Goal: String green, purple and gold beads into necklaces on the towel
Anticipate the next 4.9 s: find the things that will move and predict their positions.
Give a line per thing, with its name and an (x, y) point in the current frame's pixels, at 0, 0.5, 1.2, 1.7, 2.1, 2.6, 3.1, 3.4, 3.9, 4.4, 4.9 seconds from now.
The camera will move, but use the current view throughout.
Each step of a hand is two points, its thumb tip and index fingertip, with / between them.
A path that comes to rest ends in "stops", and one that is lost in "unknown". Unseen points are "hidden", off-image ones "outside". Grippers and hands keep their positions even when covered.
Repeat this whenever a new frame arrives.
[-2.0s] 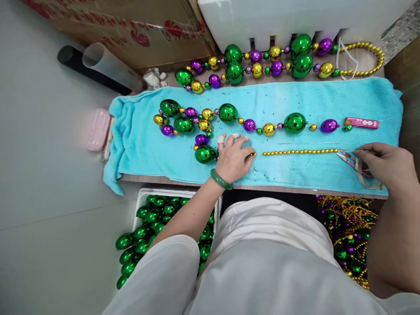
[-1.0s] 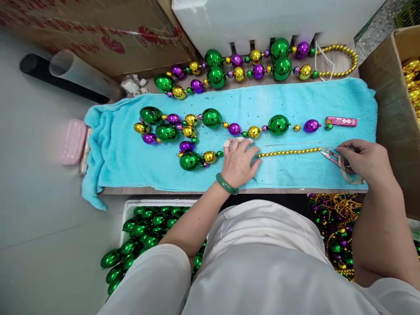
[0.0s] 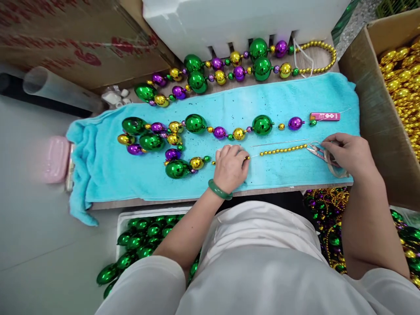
green, purple and gold bead necklace: (175, 140) (175, 140) (178, 137) (182, 136) (183, 136) (185, 135) (189, 134) (186, 134) (185, 133) (190, 133) (190, 132)
short strand of small gold beads: (285, 150) (288, 149) (292, 148) (298, 146) (297, 146) (301, 145) (306, 144) (304, 146) (326, 144) (351, 142) (340, 143)
left hand: (249, 160)/(249, 158) (263, 156)/(263, 153) (266, 156)/(266, 153) (281, 153)/(280, 148) (276, 156)/(274, 149) (279, 154)/(278, 152) (296, 149)/(293, 147) (280, 155)/(279, 152) (299, 148)/(295, 149) (285, 156)/(298, 144) (288, 148)/(294, 139)

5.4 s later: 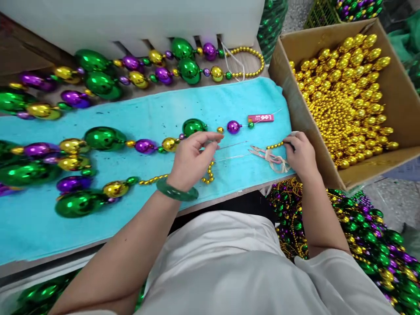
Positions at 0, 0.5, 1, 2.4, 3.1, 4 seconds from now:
green, purple and gold bead necklace: (74, 163) (79, 158) (75, 156) (38, 173) (49, 180) (47, 178)
short strand of small gold beads: (276, 145) (275, 145) (280, 133) (239, 153) (247, 152) (236, 157)
left hand: (218, 144)/(223, 137) (257, 139)/(262, 138) (277, 139)/(283, 137) (176, 157)/(181, 151) (149, 196)/(148, 181) (160, 186)/(164, 183)
right hand: (287, 144)/(281, 142) (283, 145)/(277, 141) (283, 141)/(277, 142) (257, 147)/(257, 148) (263, 149)/(265, 144) (264, 149)/(265, 146)

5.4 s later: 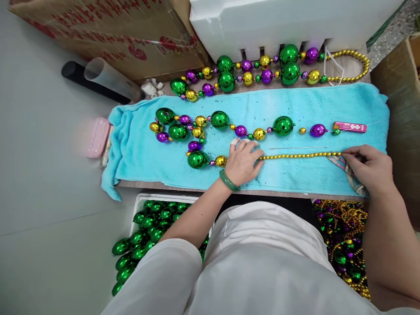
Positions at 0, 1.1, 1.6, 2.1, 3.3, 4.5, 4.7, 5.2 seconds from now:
green, purple and gold bead necklace: (198, 132) (201, 132) (202, 131) (207, 129) (217, 126) (225, 124) (226, 124) (230, 122)
short strand of small gold beads: (320, 155) (326, 153) (327, 153) (332, 152) (341, 150) (354, 148) (353, 148) hidden
left hand: (262, 162)/(263, 156) (277, 161)/(276, 153) (282, 159)/(282, 153) (289, 158)/(288, 153) (313, 156)/(310, 151) (335, 154)/(330, 150) (330, 151)/(328, 150) (345, 151)/(342, 153)
right hand: (344, 156)/(343, 152) (346, 155)/(343, 152) (345, 155)/(341, 153) (346, 154)/(341, 153) (347, 153)/(343, 154) (348, 152)/(342, 153) (347, 152)/(342, 153) (356, 149)/(349, 152)

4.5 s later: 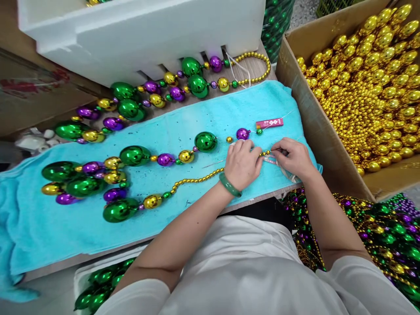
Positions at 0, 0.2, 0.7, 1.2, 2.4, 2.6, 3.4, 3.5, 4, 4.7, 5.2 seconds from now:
green, purple and gold bead necklace: (114, 177) (115, 177) (104, 179) (87, 189) (56, 208) (49, 209) (56, 204) (58, 203) (84, 195) (88, 192) (88, 191)
thread snips with ribbon loop: (272, 161) (272, 161) (272, 161) (269, 159) (323, 131) (314, 132) (342, 117) (375, 107) (244, 189) (242, 182) (240, 180)
short strand of small gold beads: (266, 153) (266, 153) hidden hidden (289, 155) stops
left hand: (262, 158)/(260, 154) (258, 157)/(259, 155) (264, 156)/(266, 156) (244, 157)/(243, 157) (126, 177)/(130, 171) (146, 180)/(150, 175) (164, 185)/(168, 181) (188, 184)/(191, 182) (220, 175)/(223, 174) (225, 179)/(228, 181) (225, 179)/(229, 182)
right hand: (274, 152)/(271, 154) (274, 152)/(271, 154) (272, 151)/(269, 154) (270, 166)/(271, 160) (316, 139)/(321, 139) (311, 137)/(313, 138) (343, 116)/(336, 118) (369, 109)/(361, 109) (240, 191)/(237, 192) (236, 179)/(235, 185) (234, 179)/(234, 185)

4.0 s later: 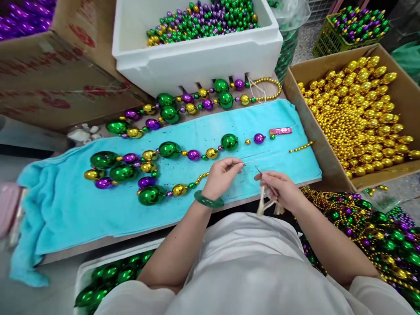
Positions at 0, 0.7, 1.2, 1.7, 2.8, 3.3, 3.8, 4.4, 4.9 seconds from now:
green, purple and gold bead necklace: (148, 167) (148, 167) (146, 167) (146, 167) hidden (131, 178) (137, 180) (24, 214) (117, 173)
left hand: (244, 164)/(244, 166) (245, 170)/(246, 173) (245, 170)/(247, 174) (247, 168)/(250, 169) (185, 194)/(175, 165) (154, 194)/(154, 185) (150, 197)/(141, 182) (141, 143)/(150, 138) (168, 147)/(172, 146)
right hand: (262, 175)/(257, 179) (256, 169)/(253, 176) stops

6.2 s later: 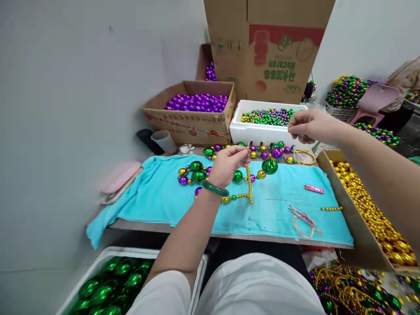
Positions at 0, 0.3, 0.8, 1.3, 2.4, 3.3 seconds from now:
green, purple and gold bead necklace: (231, 178) (231, 180) (227, 181) (231, 182) (250, 178) (253, 185)
thread snips with ribbon loop: (303, 216) (303, 216) (303, 216) (303, 216) (311, 196) (330, 199)
left hand: (250, 153)/(249, 152) (251, 143)/(251, 145) (264, 150)/(264, 152) (275, 166)/(273, 167) (280, 165)/(273, 165) (293, 186)/(287, 185)
right hand: (287, 133)/(289, 134) (272, 142)/(272, 144) (268, 140)/(267, 143) (309, 163)/(308, 162) (304, 197)/(301, 192) (330, 196)/(320, 197)

